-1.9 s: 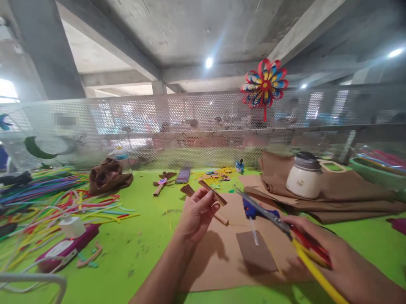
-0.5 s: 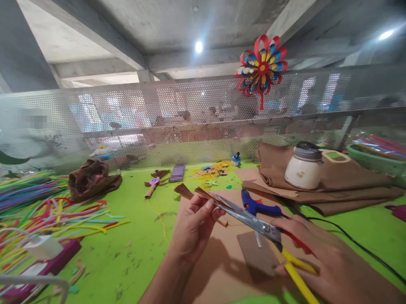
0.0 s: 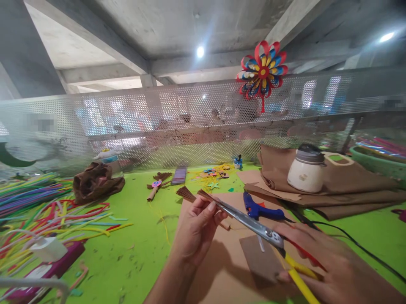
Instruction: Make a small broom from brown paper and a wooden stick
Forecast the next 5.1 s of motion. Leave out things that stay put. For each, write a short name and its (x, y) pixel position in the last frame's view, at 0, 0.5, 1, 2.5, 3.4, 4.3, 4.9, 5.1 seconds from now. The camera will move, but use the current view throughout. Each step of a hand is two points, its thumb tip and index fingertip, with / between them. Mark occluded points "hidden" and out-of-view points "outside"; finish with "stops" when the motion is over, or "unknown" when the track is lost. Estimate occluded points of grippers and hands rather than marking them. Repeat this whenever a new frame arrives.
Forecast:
scissors with red and yellow handles: (277, 241) (274, 240) (271, 240) (271, 243) (273, 247) hidden (354, 228) (359, 222)
narrow brown paper strip: (210, 199) (209, 199) (209, 200) (226, 217) (231, 221) (230, 218) (235, 222) (235, 220)
left hand: (217, 204)/(216, 200) (218, 205)/(217, 201) (218, 206)/(217, 202) (226, 216)/(227, 216) (231, 222)/(231, 220) (234, 221)/(229, 220) (235, 228)/(236, 228) (234, 224)/(234, 225)
right hand: (283, 266)/(269, 227) (285, 261)/(269, 227) (280, 266)/(267, 232) (276, 270)/(266, 229) (276, 275)/(264, 238) unknown

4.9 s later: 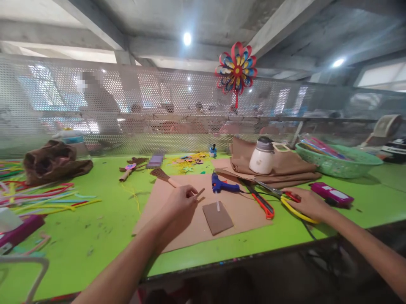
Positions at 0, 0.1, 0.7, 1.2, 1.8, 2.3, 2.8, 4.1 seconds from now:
scissors with red and yellow handles: (282, 197) (286, 193) (280, 187) (284, 191) stops
narrow brown paper strip: (199, 194) (198, 193) (195, 189) hidden hidden (206, 187) (205, 189) hidden
small brown paper rectangle: (218, 217) (218, 217) (218, 217) (218, 217) (218, 217) (218, 217) (215, 220) (192, 182)
blue hot glue gun: (223, 185) (223, 185) (223, 185) (221, 186) (219, 182) (219, 183) (211, 175) (211, 175)
left hand: (197, 199)/(199, 199) (197, 195)/(198, 197) (196, 193)/(198, 188) (210, 182)/(207, 181) (207, 187)/(208, 187) (204, 178)/(204, 181) (198, 193)/(200, 197) (195, 176)/(194, 183)
right hand: (287, 200)/(282, 193) (290, 197)/(286, 189) (281, 187)/(279, 184) (231, 191)/(230, 190) (229, 187)/(225, 184) (228, 186)/(225, 182) (226, 221)/(224, 217) (195, 187)/(191, 189)

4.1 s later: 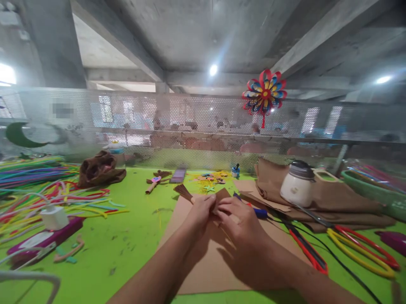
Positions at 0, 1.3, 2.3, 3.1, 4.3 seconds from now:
small brown paper rectangle: (219, 203) (232, 214) (234, 225) stops
left hand: (224, 197)/(223, 204) (229, 207)/(229, 203) (233, 212)/(229, 218) stops
right hand: (225, 209)/(220, 211) (243, 206)/(241, 202) (243, 211)/(239, 209) (235, 206)/(237, 214) (233, 208)/(235, 212)

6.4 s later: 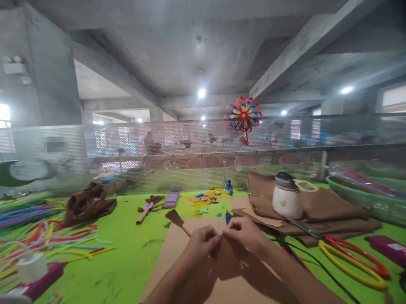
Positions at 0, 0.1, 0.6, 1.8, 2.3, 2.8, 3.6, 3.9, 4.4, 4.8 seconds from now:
small brown paper rectangle: (225, 254) (225, 254) (227, 247) (225, 259) (223, 244) (228, 257) (225, 264) (222, 254) (225, 247) (226, 251)
left hand: (224, 236)/(217, 243) (224, 238)/(218, 243) (219, 236)/(215, 242) (223, 239)/(217, 251) (216, 231)/(211, 239) (222, 243)/(221, 250) (226, 248)/(223, 249) (222, 238)/(218, 242) (220, 236)/(219, 233) (220, 229)/(220, 248)
right hand: (225, 232)/(229, 237) (226, 235)/(230, 239) (227, 229)/(233, 235) (221, 238)/(229, 243) (229, 222)/(233, 231) (228, 247)/(224, 245) (223, 248)/(229, 253) (225, 240)/(226, 241) (230, 234)/(226, 229) (228, 237)/(226, 234)

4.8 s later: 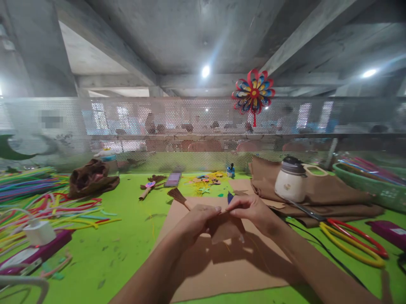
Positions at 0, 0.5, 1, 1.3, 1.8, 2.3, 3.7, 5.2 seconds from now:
small brown paper rectangle: (227, 226) (229, 227) (228, 224) (229, 224) (230, 225) (229, 231) (233, 224) (223, 218)
left hand: (222, 206)/(222, 224) (230, 213)/(226, 228) (227, 214)/(227, 225) (227, 214)/(227, 226) (226, 215)/(221, 228) (229, 216)/(223, 229) (224, 221)/(218, 229) (224, 213)/(228, 216)
right hand: (230, 214)/(228, 211) (231, 212)/(229, 211) (232, 213)/(231, 211) (232, 211)/(233, 212) (232, 211)/(233, 213) (229, 214)/(233, 219) (234, 206)/(242, 213) (234, 221)/(234, 224)

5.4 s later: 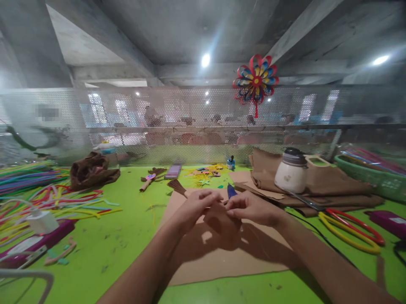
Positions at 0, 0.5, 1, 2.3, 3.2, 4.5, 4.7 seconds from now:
small brown paper rectangle: (223, 220) (223, 210) (223, 210) (224, 210) (222, 213) (226, 216) (226, 215)
left hand: (221, 197)/(222, 204) (219, 203)/(217, 203) (219, 203)/(216, 203) (218, 203)/(219, 200) (225, 204)/(223, 215) (227, 206)/(224, 216) (224, 208)/(220, 215)
right hand: (228, 216)/(230, 220) (229, 204)/(226, 202) (229, 203)/(226, 199) (230, 202)/(228, 198) (229, 209)/(224, 201) (226, 205)/(229, 210) (228, 203)/(230, 210)

